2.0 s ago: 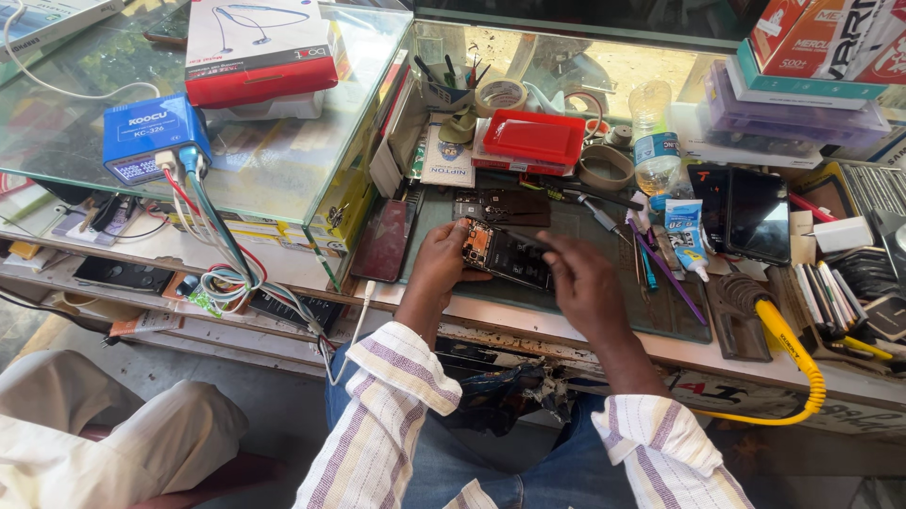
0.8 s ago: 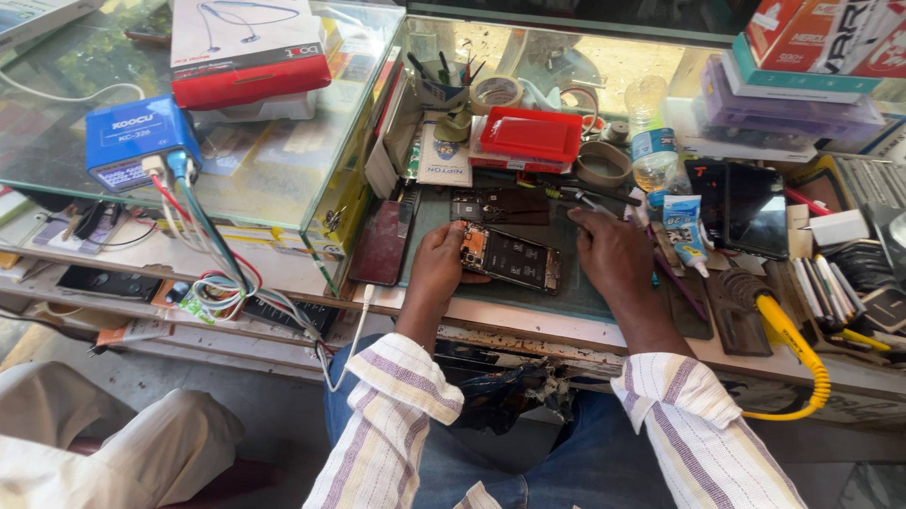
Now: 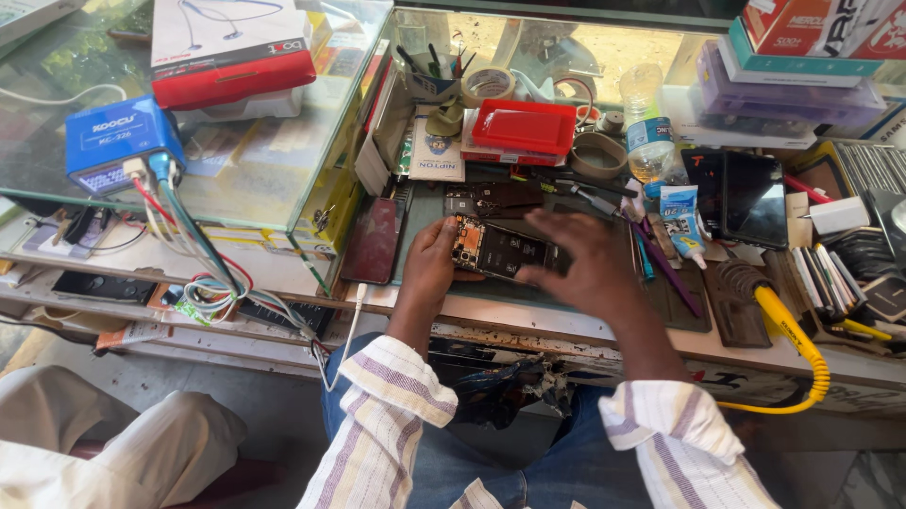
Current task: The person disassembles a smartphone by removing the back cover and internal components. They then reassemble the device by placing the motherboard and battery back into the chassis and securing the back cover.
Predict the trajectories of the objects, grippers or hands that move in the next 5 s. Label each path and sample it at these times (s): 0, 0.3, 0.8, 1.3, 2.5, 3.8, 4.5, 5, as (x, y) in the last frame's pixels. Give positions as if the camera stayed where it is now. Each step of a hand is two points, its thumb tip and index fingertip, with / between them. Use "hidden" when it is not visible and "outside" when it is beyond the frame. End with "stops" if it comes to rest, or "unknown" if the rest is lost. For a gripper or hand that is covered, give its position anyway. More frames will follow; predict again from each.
black smartphone with open back: (504, 252) (504, 254) (527, 237) (541, 229) (530, 240) stops
left hand: (450, 218)/(469, 219) (452, 218)/(472, 221) (524, 246)/(497, 204) (563, 235)/(521, 191) (533, 249)/(540, 236) (540, 253)/(547, 244) stops
right hand: (520, 282)/(529, 216) (503, 295)/(513, 225) (536, 267)/(532, 229) (579, 245)/(552, 263) (541, 233)/(554, 222) (538, 228)/(545, 222) stops

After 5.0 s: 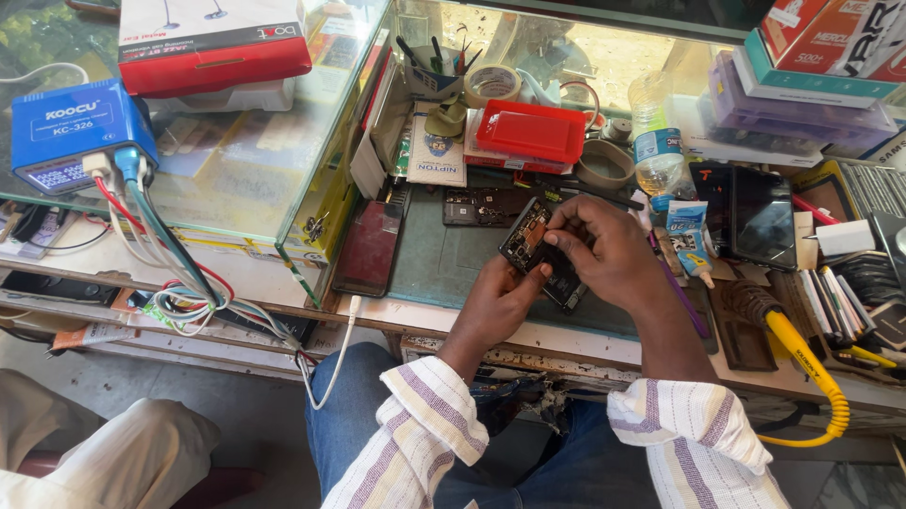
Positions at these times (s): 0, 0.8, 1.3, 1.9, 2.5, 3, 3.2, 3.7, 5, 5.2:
left hand: (548, 266)/(555, 260) (549, 268)/(555, 253) (550, 267)/(555, 259) (551, 268)/(557, 264) (550, 268)/(557, 258) (528, 247)/(532, 234) (529, 252)/(531, 220) (534, 235)/(517, 216) (559, 228)/(535, 215) (560, 231)/(536, 218)
right hand: (550, 237)/(555, 228) (552, 233)/(561, 224) (564, 229)/(566, 223) (556, 233)/(555, 216) (557, 228)/(557, 216) (525, 299)/(551, 214) (532, 293)/(551, 221) (573, 290)/(535, 249) (585, 283)/(543, 262) (586, 284)/(542, 264)

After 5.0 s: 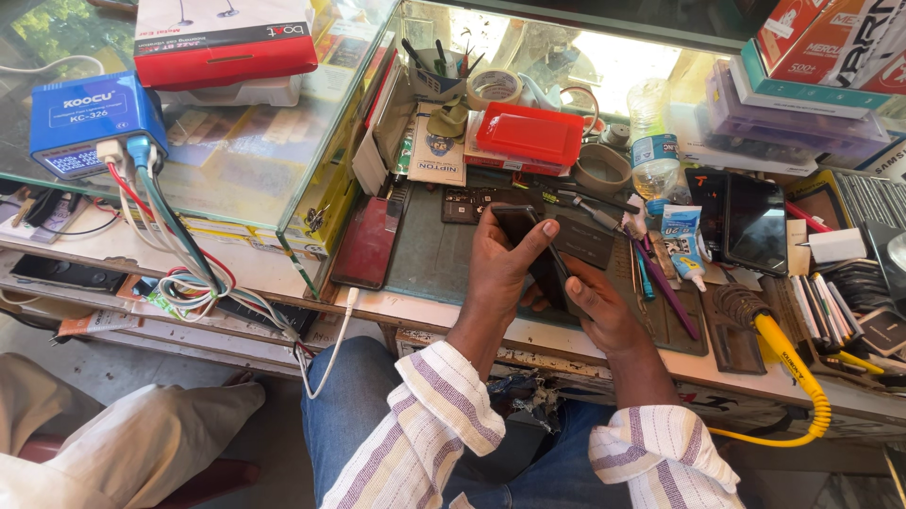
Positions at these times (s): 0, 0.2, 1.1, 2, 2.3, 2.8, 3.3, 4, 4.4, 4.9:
black smartphone with open back: (538, 254) (538, 256) (533, 273) (540, 245) (562, 251) (582, 252) (542, 264) (542, 265) (559, 264) (560, 267)
left hand: (552, 225)/(530, 212) (553, 227)/(530, 215) (509, 233)/(505, 208) (572, 269)/(542, 216) (590, 323)/(517, 186) (596, 326)/(540, 195) (512, 272)/(527, 202) (544, 254)/(544, 208) (589, 233)/(571, 200) (588, 235)/(576, 205)
right hand: (577, 279)/(537, 259) (577, 280)/(536, 261) (544, 313)/(530, 255) (579, 274)/(549, 247) (599, 270)/(561, 253) (619, 258)/(576, 237) (531, 300)/(546, 234) (566, 296)/(534, 261) (593, 284)/(547, 253) (593, 282)/(544, 262)

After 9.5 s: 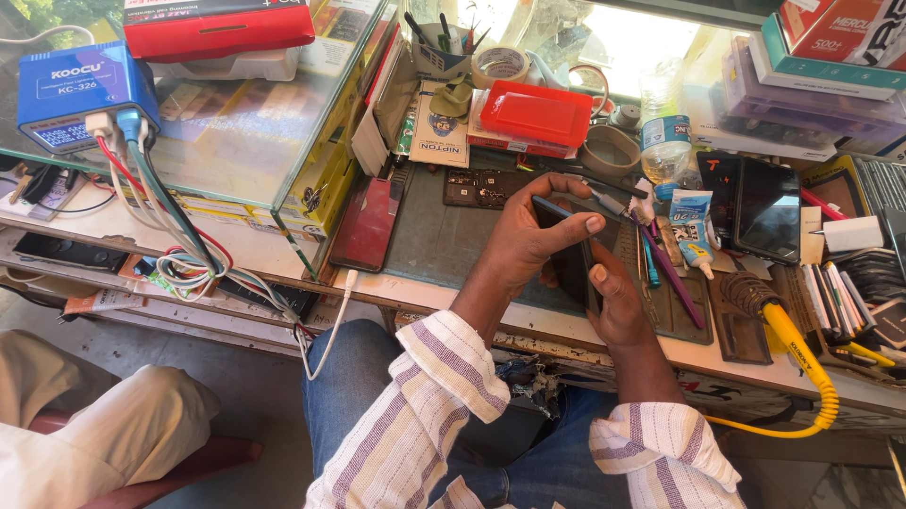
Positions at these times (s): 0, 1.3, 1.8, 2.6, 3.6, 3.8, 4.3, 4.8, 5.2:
black smartphone with open back: (568, 253) (544, 245) (545, 242) (543, 242) (534, 255) stops
left hand: (598, 222)/(585, 192) (509, 208)/(512, 199) (475, 211)/(487, 194) (496, 226)/(491, 203) (489, 223)/(482, 215) (492, 223)/(485, 218) (490, 224)/(484, 219) (469, 237)/(483, 215) (472, 233)/(483, 215)
right hand: (604, 268)/(552, 250) (557, 268)/(552, 239) (562, 265)/(555, 238) (559, 266)/(561, 236) (546, 273)/(552, 241) stops

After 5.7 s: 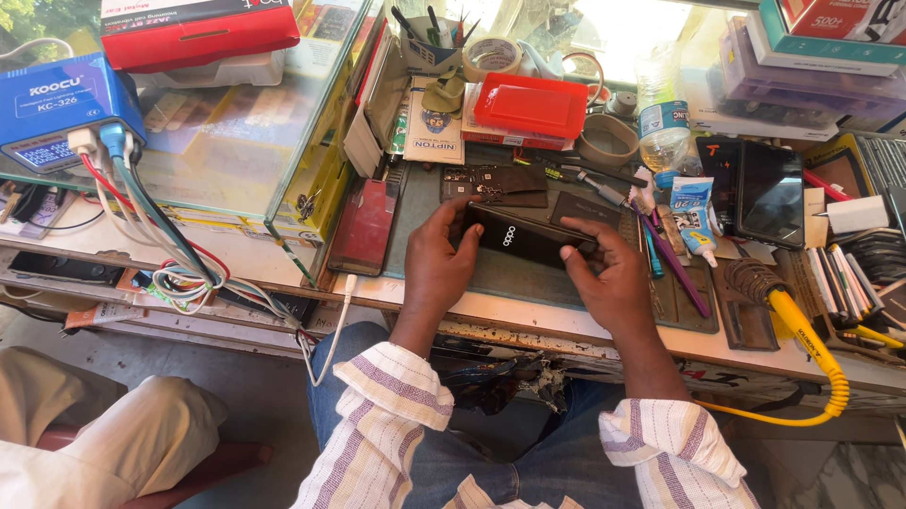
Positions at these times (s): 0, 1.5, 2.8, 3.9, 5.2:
right hand: (562, 252)/(563, 221) (554, 254)/(560, 226) (557, 253)/(560, 225) (549, 263)/(562, 240) (549, 263)/(562, 236)

